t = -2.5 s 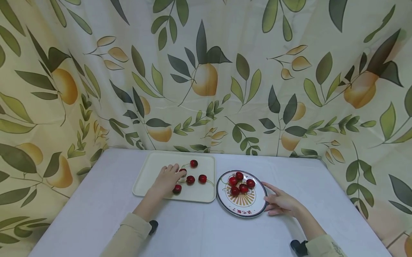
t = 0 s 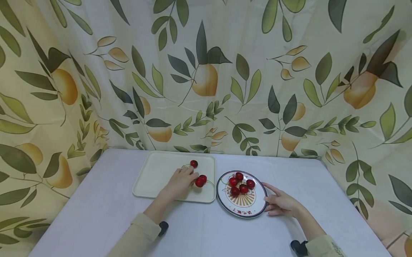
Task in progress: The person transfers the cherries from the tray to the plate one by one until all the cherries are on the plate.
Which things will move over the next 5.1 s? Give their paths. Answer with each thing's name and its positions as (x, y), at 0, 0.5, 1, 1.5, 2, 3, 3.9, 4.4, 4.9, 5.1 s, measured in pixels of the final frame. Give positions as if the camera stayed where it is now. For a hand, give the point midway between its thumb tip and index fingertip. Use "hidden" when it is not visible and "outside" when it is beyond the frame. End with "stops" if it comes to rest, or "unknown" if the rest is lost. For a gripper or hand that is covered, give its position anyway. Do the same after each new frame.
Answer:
red cherry: (199, 182) (233, 186) (252, 192) (254, 196) stops
red cherry: (190, 180) (190, 180) (190, 180) (190, 180) (190, 180) (190, 180) (190, 180) (190, 178) (203, 174) (210, 175)
left hand: (204, 181) (236, 183) (256, 188) (259, 190) (257, 192) (215, 173) (191, 180) (192, 181) (203, 178) (209, 179)

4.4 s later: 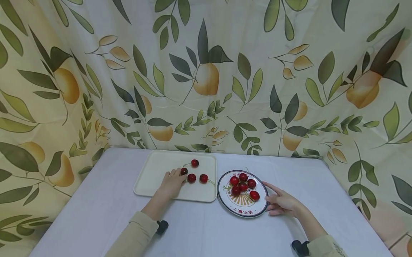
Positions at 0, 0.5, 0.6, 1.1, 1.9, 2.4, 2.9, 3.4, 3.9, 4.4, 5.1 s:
red cherry: (191, 178) (204, 173) (211, 174) (236, 188) (244, 200) stops
left hand: (193, 180) (205, 178) (211, 179) (235, 189) (243, 199) (244, 198) (220, 171) (192, 163) (186, 169) (185, 172) (189, 171)

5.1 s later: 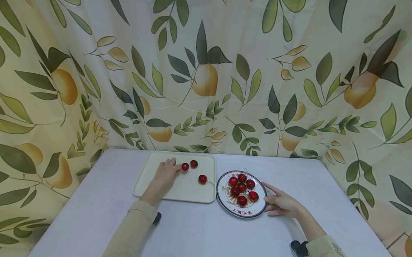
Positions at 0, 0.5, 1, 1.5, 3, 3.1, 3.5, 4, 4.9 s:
red cherry: (185, 167) (206, 169) (224, 178) (227, 184) stops
left hand: (188, 172) (208, 172) (225, 180) (228, 184) (208, 164) (205, 163) (199, 164) stops

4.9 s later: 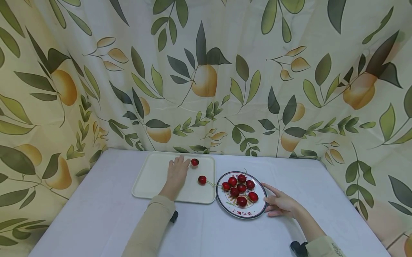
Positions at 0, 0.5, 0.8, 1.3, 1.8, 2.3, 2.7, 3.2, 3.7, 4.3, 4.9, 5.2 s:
red cherry: (194, 162) (211, 161) (221, 170) (228, 190) (229, 195) stops
left hand: (196, 165) (209, 164) (218, 170) (227, 189) (229, 191) (230, 192) (226, 183) (212, 175) (217, 182) (214, 185) (207, 179) (210, 178)

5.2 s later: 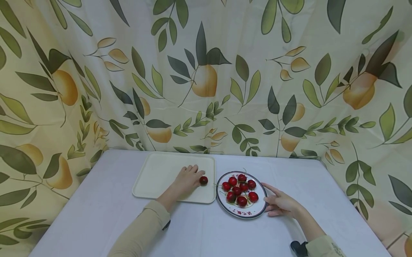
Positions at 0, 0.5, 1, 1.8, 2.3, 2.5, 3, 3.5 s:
red cherry: (203, 181) (203, 180) (203, 180) (218, 178) (242, 189) (249, 195) (255, 202) (254, 205)
left hand: (210, 178) (209, 180) (205, 180) (218, 179) (241, 191) (247, 196) (253, 205) (253, 208)

